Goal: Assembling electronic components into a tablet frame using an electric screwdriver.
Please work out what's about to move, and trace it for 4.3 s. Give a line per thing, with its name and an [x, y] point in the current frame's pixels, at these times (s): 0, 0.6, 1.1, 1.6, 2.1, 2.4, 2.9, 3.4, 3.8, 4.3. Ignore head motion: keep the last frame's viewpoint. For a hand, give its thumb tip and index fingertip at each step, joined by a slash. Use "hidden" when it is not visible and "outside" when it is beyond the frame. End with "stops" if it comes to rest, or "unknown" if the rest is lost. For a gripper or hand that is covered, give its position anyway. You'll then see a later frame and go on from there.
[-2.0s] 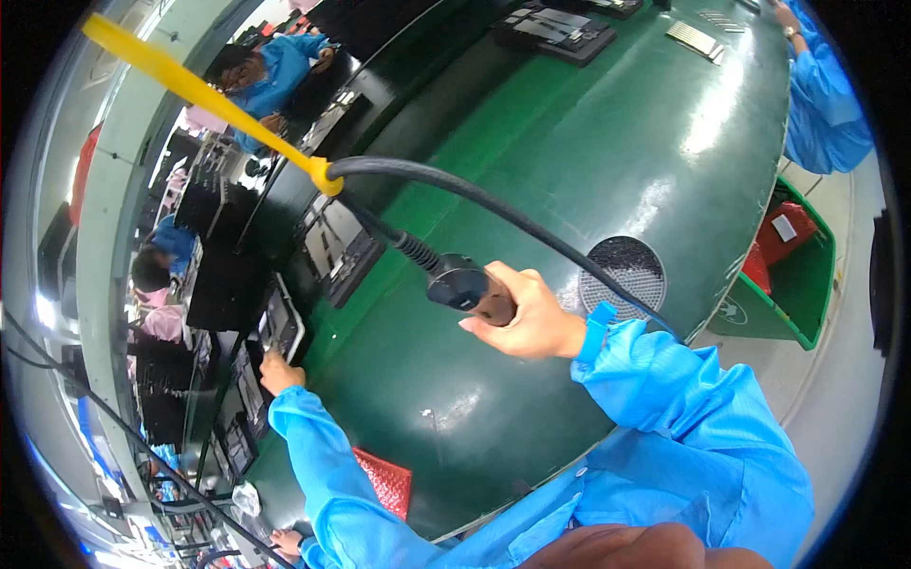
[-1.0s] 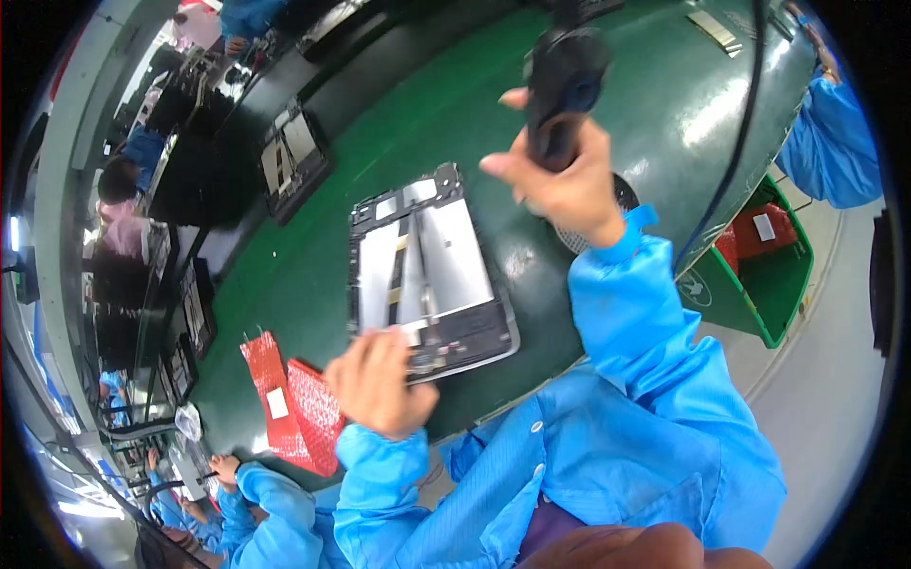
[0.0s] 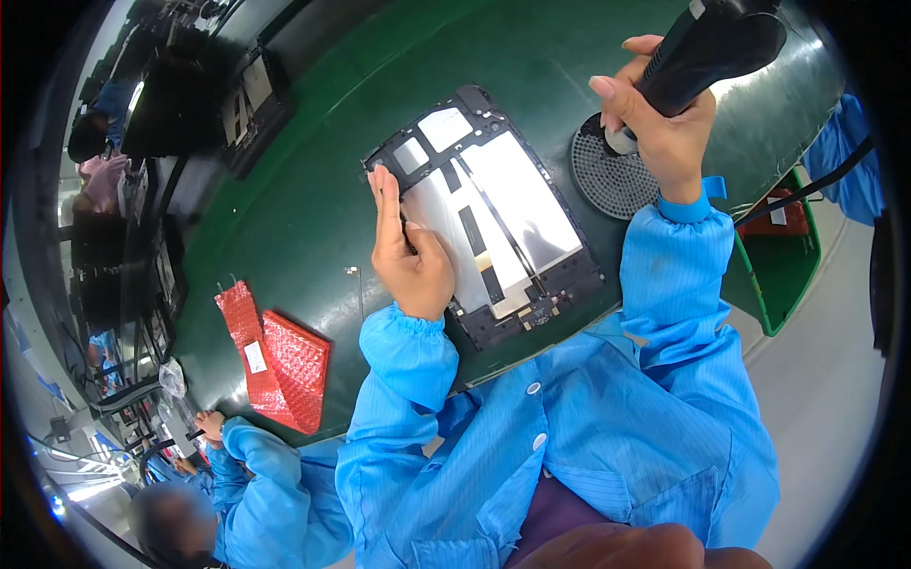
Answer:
black electric screwdriver: [693, 64] [684, 82] [612, 143] [364, 139] [354, 131] [357, 131] [361, 142] [624, 65] [636, 65] [645, 60]
left hand: [409, 227]/[387, 172] [370, 237]/[363, 222] [419, 223]/[416, 216] [431, 208]/[419, 209] [422, 204]/[418, 207] [422, 204]/[418, 208] [336, 251]/[331, 247] [381, 266]/[366, 262] [378, 261]/[363, 261] [321, 275]/[308, 269]
right hand: [602, 84]/[624, 46] [604, 90]/[625, 47] [538, 144]/[545, 43] [333, 207]/[309, 143] [326, 201]/[311, 149] [332, 201]/[321, 155] [324, 213]/[320, 173] [511, 102]/[533, 32] [528, 109]/[554, 49] [533, 107]/[555, 48]

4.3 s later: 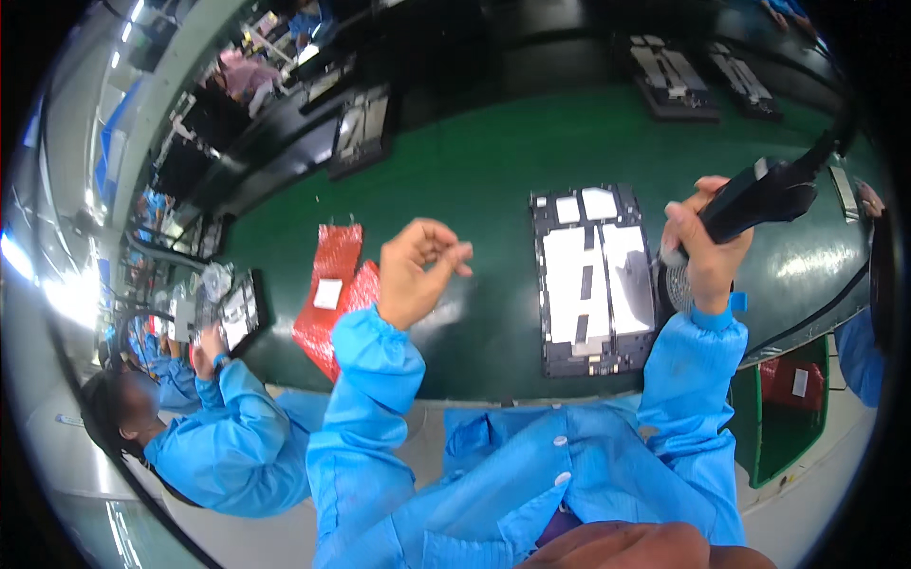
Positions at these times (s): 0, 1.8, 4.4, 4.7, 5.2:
black electric screwdriver: [740, 206] [784, 218] [672, 145] [754, 189] [753, 206]
open tablet frame: [594, 280] [594, 280] [594, 280] [624, 281] [510, 191]
left hand: [465, 249]/[457, 239] [444, 108]/[431, 51] [446, 261]/[465, 241] [620, 395]/[632, 374] [537, 272]/[532, 248]
right hand: [670, 210]/[695, 181] [730, 216]/[748, 190] [623, 110]/[643, 82] [723, 162]/[736, 128] [691, 205]/[713, 171]

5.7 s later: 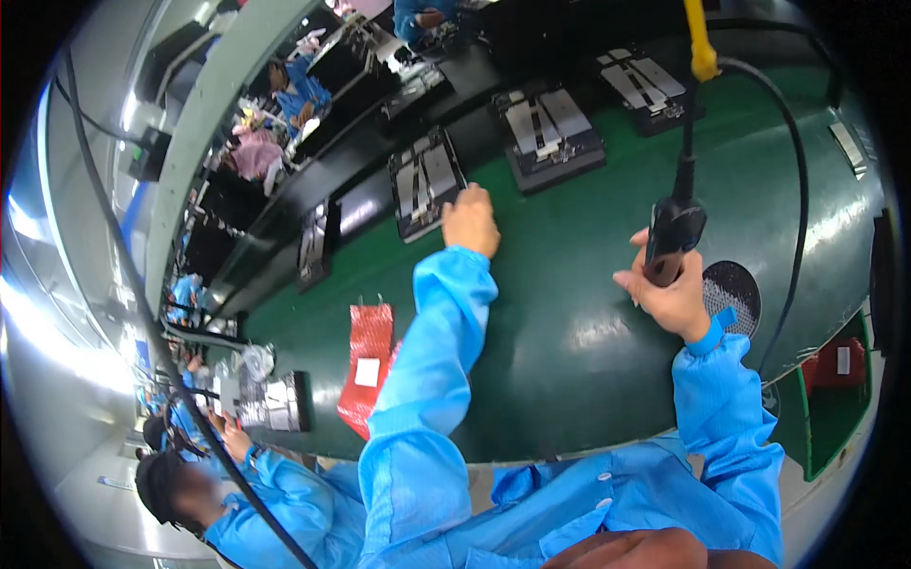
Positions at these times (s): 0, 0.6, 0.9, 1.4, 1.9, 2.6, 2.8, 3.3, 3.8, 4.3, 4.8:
black electric screwdriver: [672, 239] [631, 267] [635, 269] [627, 263] [657, 245] [791, 235] [785, 224] [779, 215] [789, 231] [686, 227] [598, 207]
open tablet frame: [427, 182] [404, 179] [374, 202] stops
open tablet frame: [548, 135] [548, 135] [546, 127] [536, 112] [591, 195] [620, 308] [624, 300] [628, 303] stops
left hand: [484, 220]/[480, 194] [428, 213]/[419, 194] [504, 206]/[503, 159] [491, 170]/[487, 137] [559, 287]/[562, 235] [611, 411]/[612, 356] [623, 402]/[629, 359] [618, 394]/[629, 381] [561, 331]/[559, 320] [579, 288]/[573, 287] [583, 288]/[575, 289]
right hand: [622, 276]/[635, 241] [613, 295]/[627, 260] [617, 292]/[631, 253] [620, 294]/[637, 249] [641, 265]/[670, 243] [741, 242]/[758, 214] [734, 236]/[750, 209] [725, 233]/[738, 208] [741, 231]/[755, 198] [629, 249]/[640, 196] [546, 257]/[548, 214]

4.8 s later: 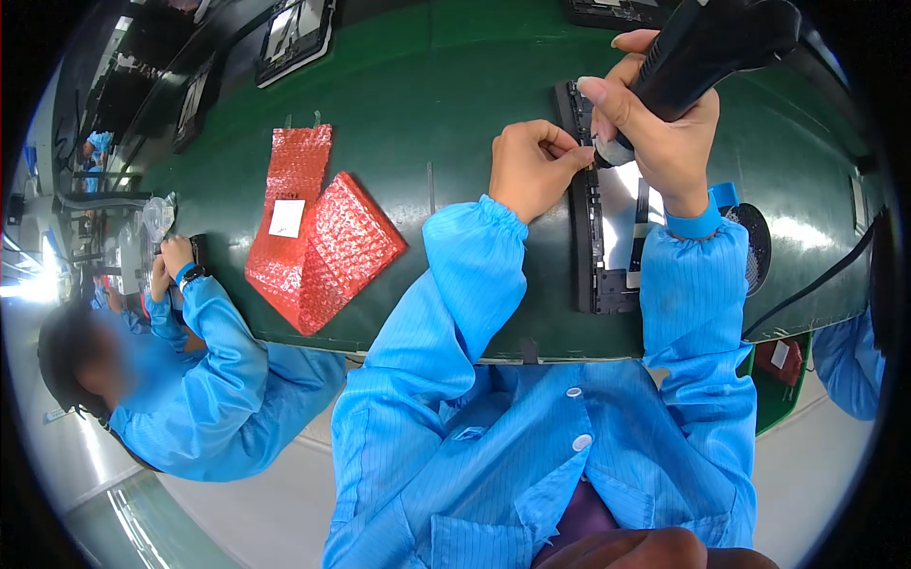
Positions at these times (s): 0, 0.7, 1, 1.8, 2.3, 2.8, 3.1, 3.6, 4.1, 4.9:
black electric screwdriver: [690, 64] [672, 64] [681, 72] [635, 65] [531, 13] [537, 16] [594, 30] [842, 251] [834, 238] [835, 250]
open tablet frame: [626, 199] [626, 199] [626, 199] [626, 199] [626, 199] [626, 199] [626, 199] [626, 199] [634, 194] [648, 196]
left hand: [585, 154]/[574, 153] [581, 155]/[574, 155] [567, 186]/[544, 160] [481, 381]/[498, 364] [753, 445]/[779, 445] [735, 406]/[742, 391] [737, 416]/[730, 399] [675, 435]/[693, 413] [626, 313]/[636, 288] [639, 313]/[653, 287]
right hand: [593, 89]/[611, 40] [575, 95]/[597, 57] [581, 102]/[599, 58] [546, 109]/[568, 70] [532, 89]/[554, 35] [540, 90]/[565, 37] [575, 81]/[604, 56] [800, 219]/[814, 206] [778, 211]/[798, 194] [798, 216]/[820, 192]

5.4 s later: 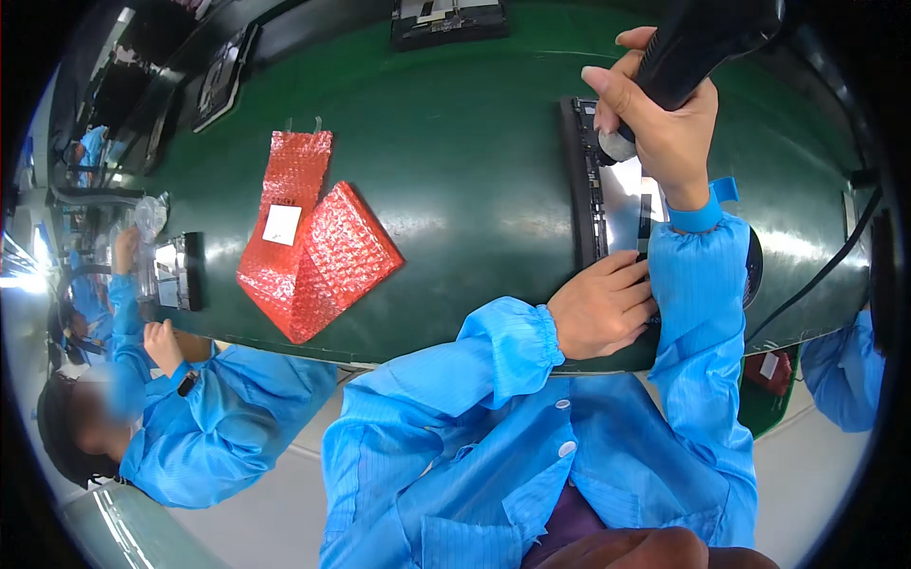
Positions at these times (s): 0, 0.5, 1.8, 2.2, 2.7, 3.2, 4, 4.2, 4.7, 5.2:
black electric screwdriver: [683, 57] [684, 55] [765, 138] [741, 202] [711, 188] [714, 177] [774, 203] [776, 209] [784, 218] [784, 223]
open tablet frame: [626, 206] [633, 199] [640, 195] [547, 4] [487, 5] stops
open tablet frame: [448, 20] [448, 20] [448, 20] [448, 20] [364, 14] [355, 13] [607, 209] stops
red bubble wrap with white label: [310, 245] [310, 245] [310, 245] [310, 245] [310, 245] [310, 245] [310, 245] [310, 245] [314, 226] [326, 213]
left hand: [639, 328]/[652, 304] [645, 327]/[659, 300] [633, 309]/[650, 285] [537, 58]/[536, 35] [340, 65]/[354, 31] [302, 46]/[303, 20] [525, 297]/[503, 272] [360, 257]/[330, 270] [363, 253]/[322, 246] [367, 265]/[350, 247]
right hand: [597, 76]/[619, 38] [598, 74]/[617, 38] [712, 117]/[738, 70] [676, 196]/[706, 167] [652, 197]/[671, 168] [668, 189]/[687, 176] [751, 180]/[743, 180] [752, 184]/[742, 184] [750, 192]/[760, 172] [749, 198]/[763, 174]

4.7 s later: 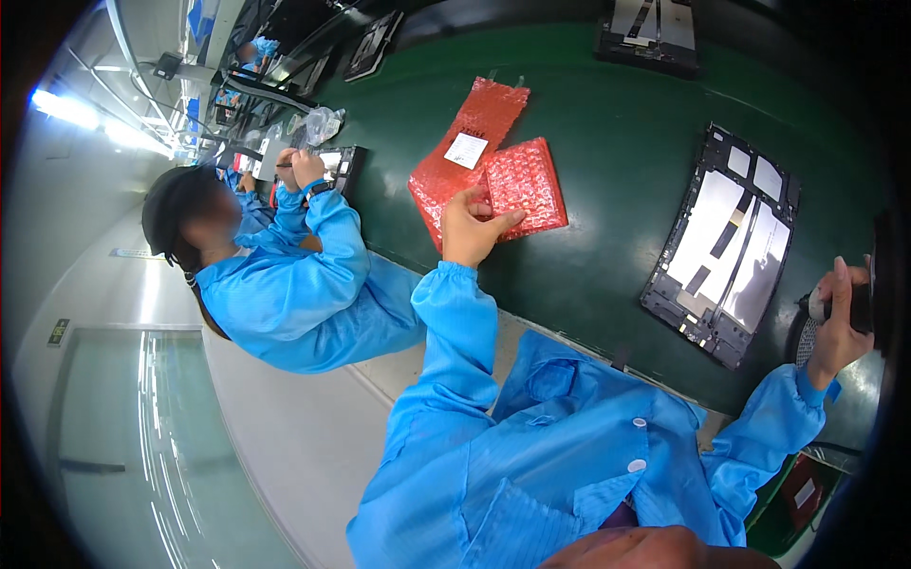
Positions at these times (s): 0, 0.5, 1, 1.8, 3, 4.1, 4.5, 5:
red bubble wrap with white label: [484, 174] [505, 159] [556, 184] [470, 191] [506, 203] stops
sheet of small metal components: hidden [501, 188] [501, 188] [501, 188] [501, 188] [492, 215] [494, 206] [630, 184]
left hand: [517, 212]/[483, 195] [520, 215]/[511, 197] [526, 180]/[488, 138] [407, 203]/[388, 188] [477, 47]/[426, 36] [499, 235]/[464, 204] [479, 214]/[463, 195] [613, 166]/[616, 155]
right hand: [840, 264]/[853, 250] [838, 270]/[855, 253] [837, 267]/[854, 250] [833, 266]/[830, 275] [838, 267]/[853, 251] [837, 274]/[832, 278] [840, 270]/[852, 257] [836, 263]/[856, 248]

